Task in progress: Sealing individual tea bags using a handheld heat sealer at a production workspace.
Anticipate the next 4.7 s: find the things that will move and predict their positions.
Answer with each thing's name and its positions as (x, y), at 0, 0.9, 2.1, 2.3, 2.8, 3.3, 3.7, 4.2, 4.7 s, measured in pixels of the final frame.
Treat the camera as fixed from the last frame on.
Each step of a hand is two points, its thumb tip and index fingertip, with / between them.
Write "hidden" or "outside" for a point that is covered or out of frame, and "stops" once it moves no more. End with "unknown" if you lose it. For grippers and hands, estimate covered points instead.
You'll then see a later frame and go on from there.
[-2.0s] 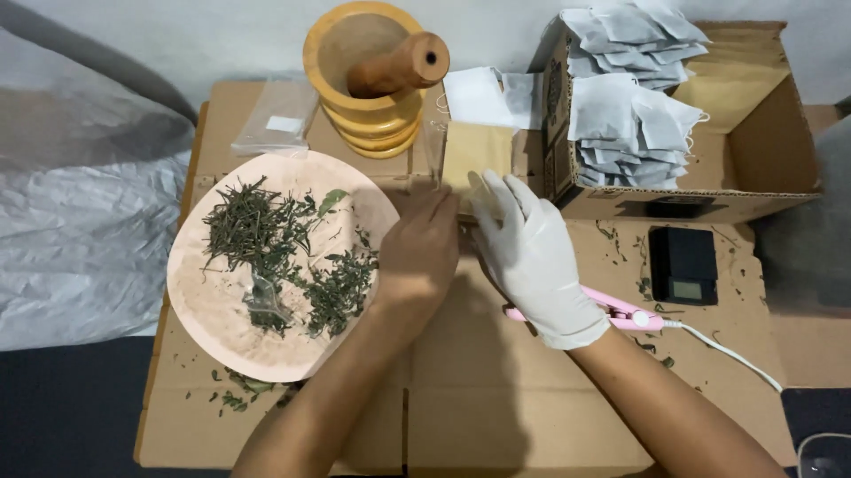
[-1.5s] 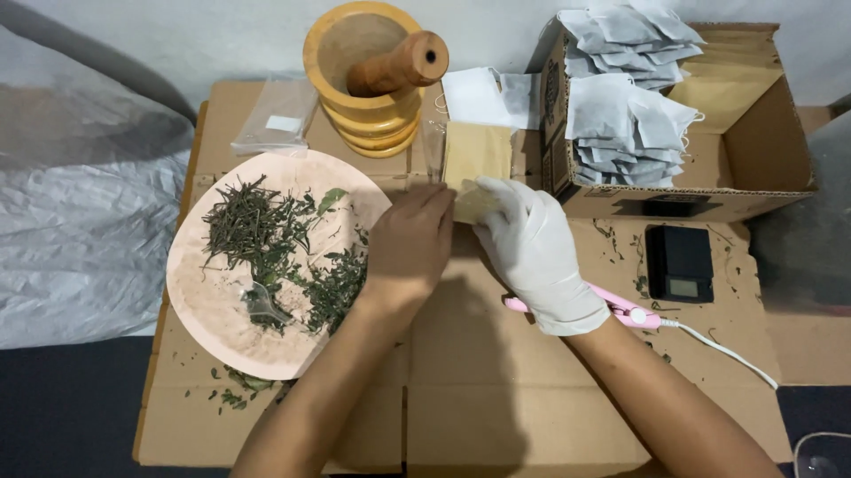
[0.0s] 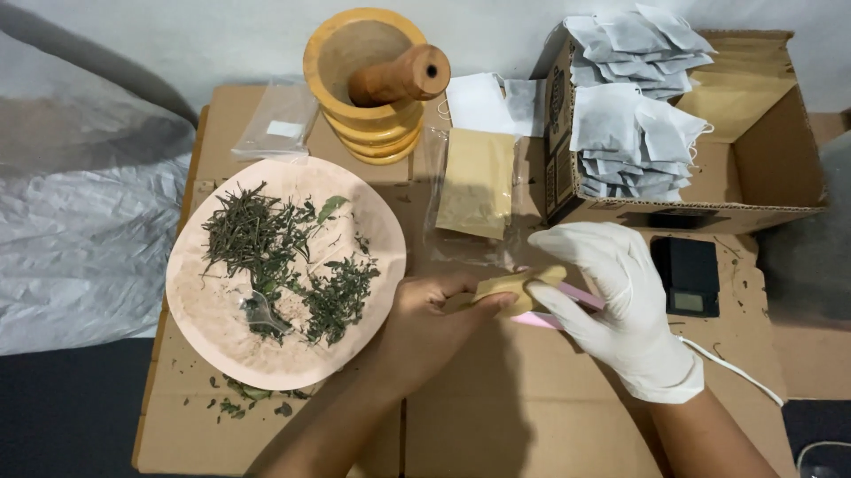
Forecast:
kraft paper pouch: (512, 288) (525, 318) (499, 320) (508, 325) (517, 299) (510, 313) (505, 303) (509, 316) (505, 325)
left hand: (504, 306)/(487, 316) (516, 349)/(531, 288) (486, 352)/(530, 286) (497, 358)/(529, 288) (451, 328)/(510, 252) (507, 344)/(515, 263) (460, 289)/(495, 246) (505, 327)/(510, 267) (525, 364)/(535, 292)
right hand: (524, 288)/(537, 242) (545, 326)/(532, 312) (508, 339)/(568, 351) (502, 365)/(545, 356) (529, 329)/(514, 308) (515, 351)/(508, 320) (522, 363)/(553, 345) (521, 352)/(555, 346) (500, 374)/(583, 365)

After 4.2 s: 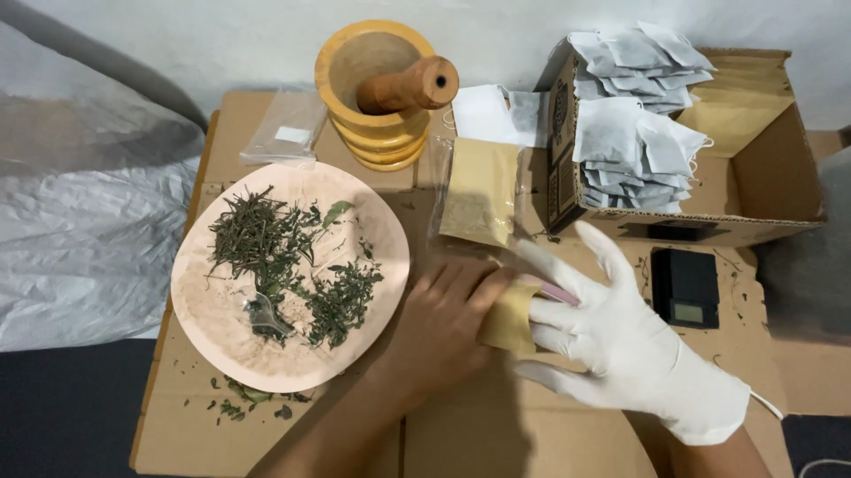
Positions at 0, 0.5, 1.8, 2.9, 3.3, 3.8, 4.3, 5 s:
pink handheld heat sealer: (556, 293) (556, 293) (556, 293) (592, 313) (571, 292) (523, 291) (532, 298) (537, 297)
kraft paper pouch: (511, 320) (507, 329) (500, 292) (470, 273) stops
white filled tea bag: hidden hidden (754, 130) (470, 270) (480, 282) (484, 296) (480, 298) (485, 305)
left hand: (506, 331)/(511, 272) (526, 368)/(536, 296) (531, 314)/(492, 246) (479, 257)/(494, 247) (485, 272)/(499, 260) (498, 300)/(504, 306) (495, 312)/(504, 293) (487, 314)/(500, 309)
right hand: (523, 356)/(556, 350) (502, 378)/(584, 369) (769, 160)/(786, 157) (577, 326)/(599, 301) (567, 312)/(566, 255) (527, 316)/(530, 286) (526, 317)/(539, 304) (521, 325)/(538, 293)

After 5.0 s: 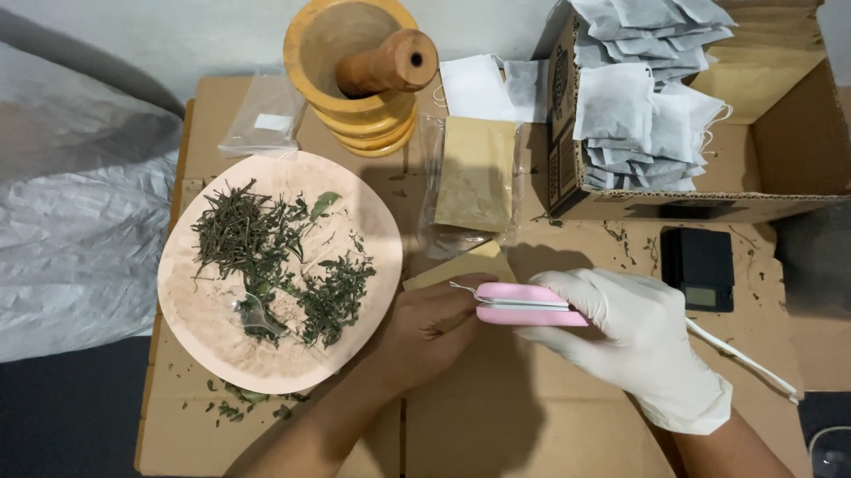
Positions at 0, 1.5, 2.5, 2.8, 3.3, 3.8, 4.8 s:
pink handheld heat sealer: (532, 304) (570, 307) (540, 292) (553, 279) (533, 311) (542, 310) (576, 277)
white filled tea bag: (481, 301) (489, 318) (477, 309) (491, 283) (485, 310) (479, 318) (460, 281)
left hand: (484, 311)/(498, 306) (488, 323)/(505, 305) (507, 312)/(505, 296) (498, 309)/(489, 265) (487, 310)/(491, 315) (484, 317)/(484, 317) (439, 272)/(449, 273)
right hand: (520, 323)/(537, 290) (567, 328)/(576, 285) (543, 310)/(545, 285) (527, 296)/(543, 265) (528, 330)/(540, 302) (537, 328)/(542, 299) (557, 299)/(542, 257)

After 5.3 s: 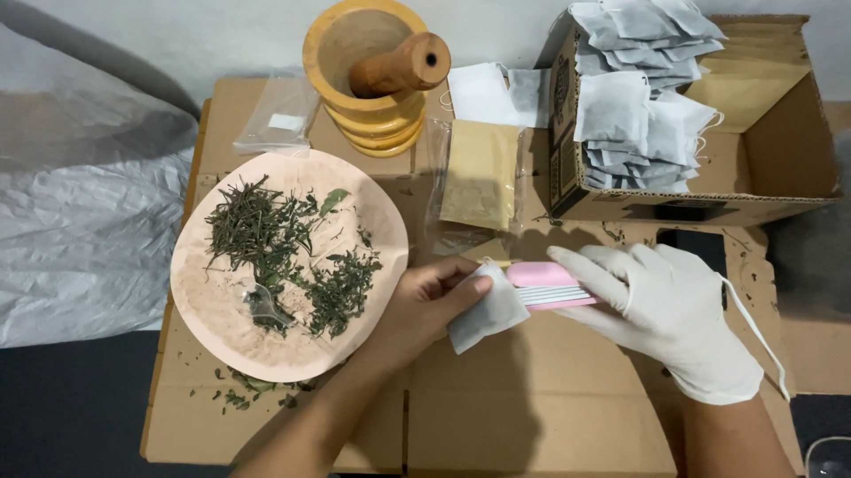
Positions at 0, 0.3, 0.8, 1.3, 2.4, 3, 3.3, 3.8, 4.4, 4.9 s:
pink handheld heat sealer: (552, 285) (543, 292) (544, 281) (531, 291) (559, 267) (534, 286) (535, 287) (530, 299) (554, 326) (550, 305)
white filled tea bag: (485, 307) (482, 308) (502, 274) (486, 273) (467, 287) (484, 257) (481, 299) (494, 283) (494, 327) (484, 299)
left hand: (486, 283)/(494, 284) (486, 281)/(494, 286) (517, 315)/(511, 286) (501, 308)/(511, 301) (435, 253)/(440, 251) (466, 270)/(467, 281) (468, 270)/(497, 277) (490, 283)/(467, 236) (505, 325)/(497, 265) (504, 313)/(506, 291)
right hand: (556, 296)/(558, 244) (547, 299)/(544, 259) (553, 285)/(549, 248) (538, 293)/(531, 258) (554, 289)/(537, 233) (518, 318)/(511, 259) (519, 328)/(514, 267) (516, 339)/(511, 272) (546, 357)/(511, 317) (549, 332)/(516, 293)

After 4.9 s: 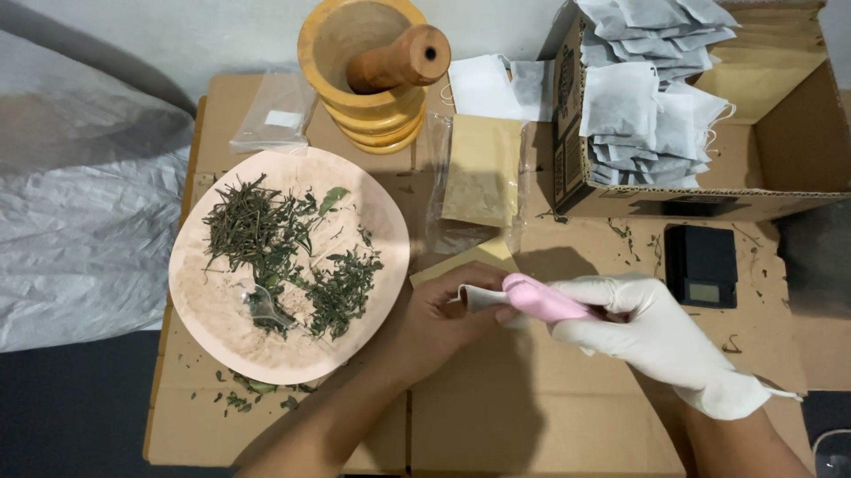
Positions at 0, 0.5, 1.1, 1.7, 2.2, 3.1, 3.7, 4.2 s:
left hand: (508, 313)/(510, 290) (510, 304)/(514, 294) (506, 303)/(501, 307) (491, 293)/(478, 303) (504, 293)/(506, 292) (497, 292)/(501, 278) (492, 293)/(495, 282) (469, 286)/(474, 281)
right hand: (554, 332)/(520, 292) (530, 324)/(508, 278) (541, 325)/(534, 287) (560, 325)/(554, 274) (535, 324)/(521, 267) (537, 318)/(519, 274) (541, 323)/(530, 275) (539, 325)/(523, 273)

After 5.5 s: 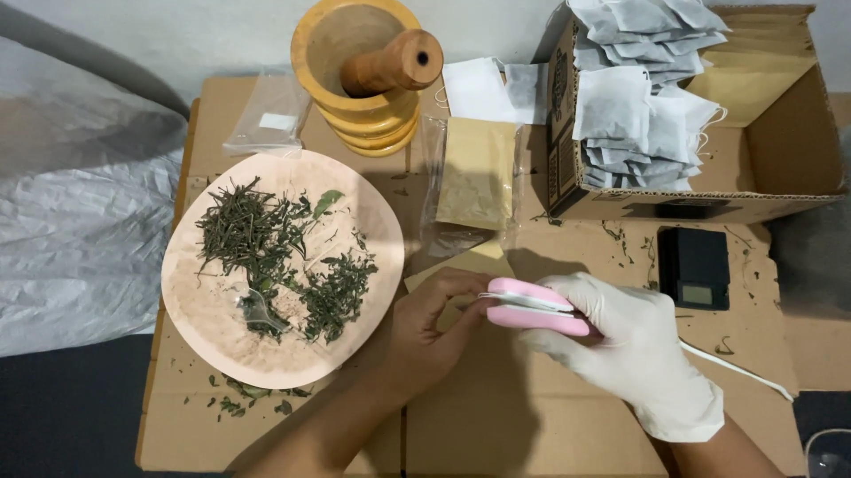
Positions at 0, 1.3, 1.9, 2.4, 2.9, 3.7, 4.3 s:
pink handheld heat sealer: (536, 307) (550, 296) (550, 286) (526, 302) (527, 305) (531, 318) (532, 321)
white filled tea bag: (505, 301) (479, 296) (467, 282) (486, 296) (469, 313) (502, 322) (510, 326)
left hand: (487, 303)/(487, 294) (462, 297)/(466, 293) (477, 290)/(483, 272) (500, 308)/(491, 324) (503, 309)/(503, 307) (482, 317)/(511, 287) (494, 315)/(513, 309)
right hand: (520, 323)/(522, 290) (540, 310)/(526, 279) (539, 308)/(532, 274) (524, 316)/(533, 297) (518, 317)/(524, 295) (516, 334)/(550, 287) (515, 343)/(544, 282)

